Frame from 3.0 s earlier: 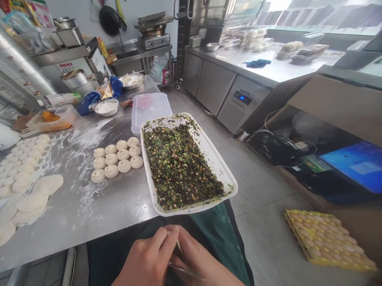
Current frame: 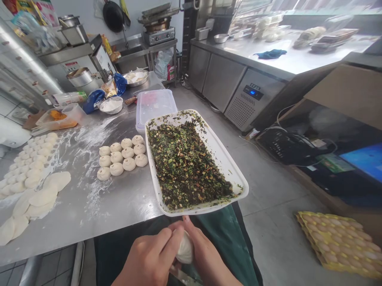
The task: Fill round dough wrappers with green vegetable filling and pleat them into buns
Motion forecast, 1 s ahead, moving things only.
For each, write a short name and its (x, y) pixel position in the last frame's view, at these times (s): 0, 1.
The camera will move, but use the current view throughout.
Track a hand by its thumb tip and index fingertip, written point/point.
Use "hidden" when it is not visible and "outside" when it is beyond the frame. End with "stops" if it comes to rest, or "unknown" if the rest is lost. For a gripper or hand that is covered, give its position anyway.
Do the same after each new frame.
left hand: (170, 249)/(184, 235) (165, 253)/(176, 242)

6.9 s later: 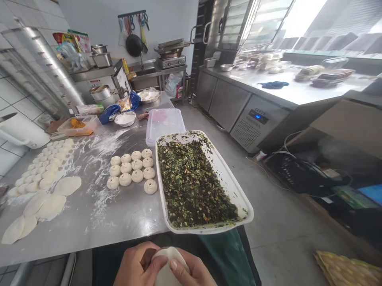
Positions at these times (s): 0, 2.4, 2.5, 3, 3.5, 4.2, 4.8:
round dough wrapper / bun: (170, 266) hidden (334, 257) (232, 194) (234, 196) (295, 216) (325, 245)
flat metal filling spatula: hidden (191, 216) (192, 216) (210, 182) (202, 189) (194, 198) (203, 219)
left hand: (166, 253)/(161, 263) (189, 212)/(184, 224) (190, 212)/(190, 223) (200, 186)/(213, 182) unknown

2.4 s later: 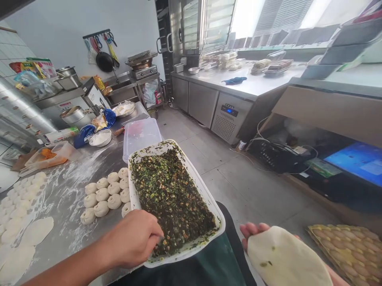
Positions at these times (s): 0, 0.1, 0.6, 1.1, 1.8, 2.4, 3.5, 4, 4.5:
round dough wrapper / bun: hidden (289, 252) (190, 209) (193, 211) (251, 217) (282, 241) (199, 217) (199, 214) (196, 217)
flat metal filling spatula: (160, 240) (160, 240) (171, 199) (169, 206) (167, 215) (174, 239) hidden hidden (181, 235)
left hand: (157, 237)/(153, 252) (158, 237)/(160, 249) (161, 207)/(175, 198) unknown

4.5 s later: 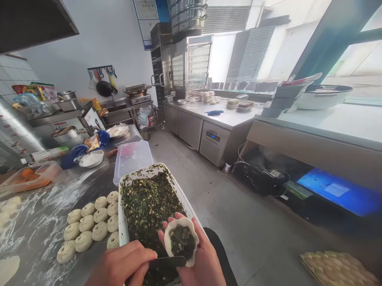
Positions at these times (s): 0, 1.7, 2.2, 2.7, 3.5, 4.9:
round dough wrapper / bun: (181, 241) (168, 254) outside outside outside outside
flat metal filling spatula: (167, 262) hidden hidden outside outside outside
right hand: (191, 216)/(179, 214) (176, 221)/(165, 223) unknown

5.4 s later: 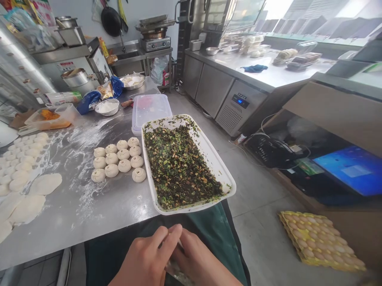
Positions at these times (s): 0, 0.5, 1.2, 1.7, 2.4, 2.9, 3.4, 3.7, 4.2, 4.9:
round dough wrapper / bun: (176, 258) (178, 245) (177, 244) (178, 246) (179, 245) (181, 247) (178, 245) stops
flat metal filling spatula: (178, 275) (175, 267) (182, 272) (181, 273) (183, 272) (178, 275) (181, 271) (180, 272) (176, 274) (175, 273)
left hand: (160, 252)/(176, 243) (161, 240)/(170, 235) (160, 247)/(174, 236) (160, 247)/(173, 239) (161, 249)/(178, 238) (161, 252)/(177, 243) (160, 250)/(179, 233) (160, 249)/(179, 230) (163, 248)/(178, 234) (164, 246)/(177, 230)
right hand: (174, 246)/(171, 252) (171, 242)/(164, 226) (171, 233)/(168, 240) (170, 252)/(162, 232) (172, 241)/(167, 239) (178, 216)/(170, 238) (180, 213)/(166, 233) (180, 214)/(166, 234) (178, 213)/(166, 237) (178, 213)/(163, 234)

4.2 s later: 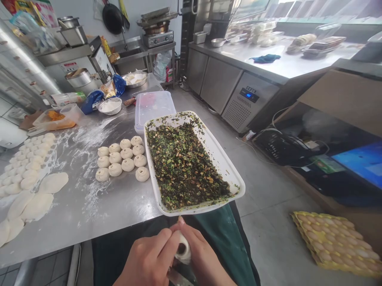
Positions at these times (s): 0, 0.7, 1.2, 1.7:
flat metal filling spatula: (180, 279) (179, 279) (171, 280) hidden

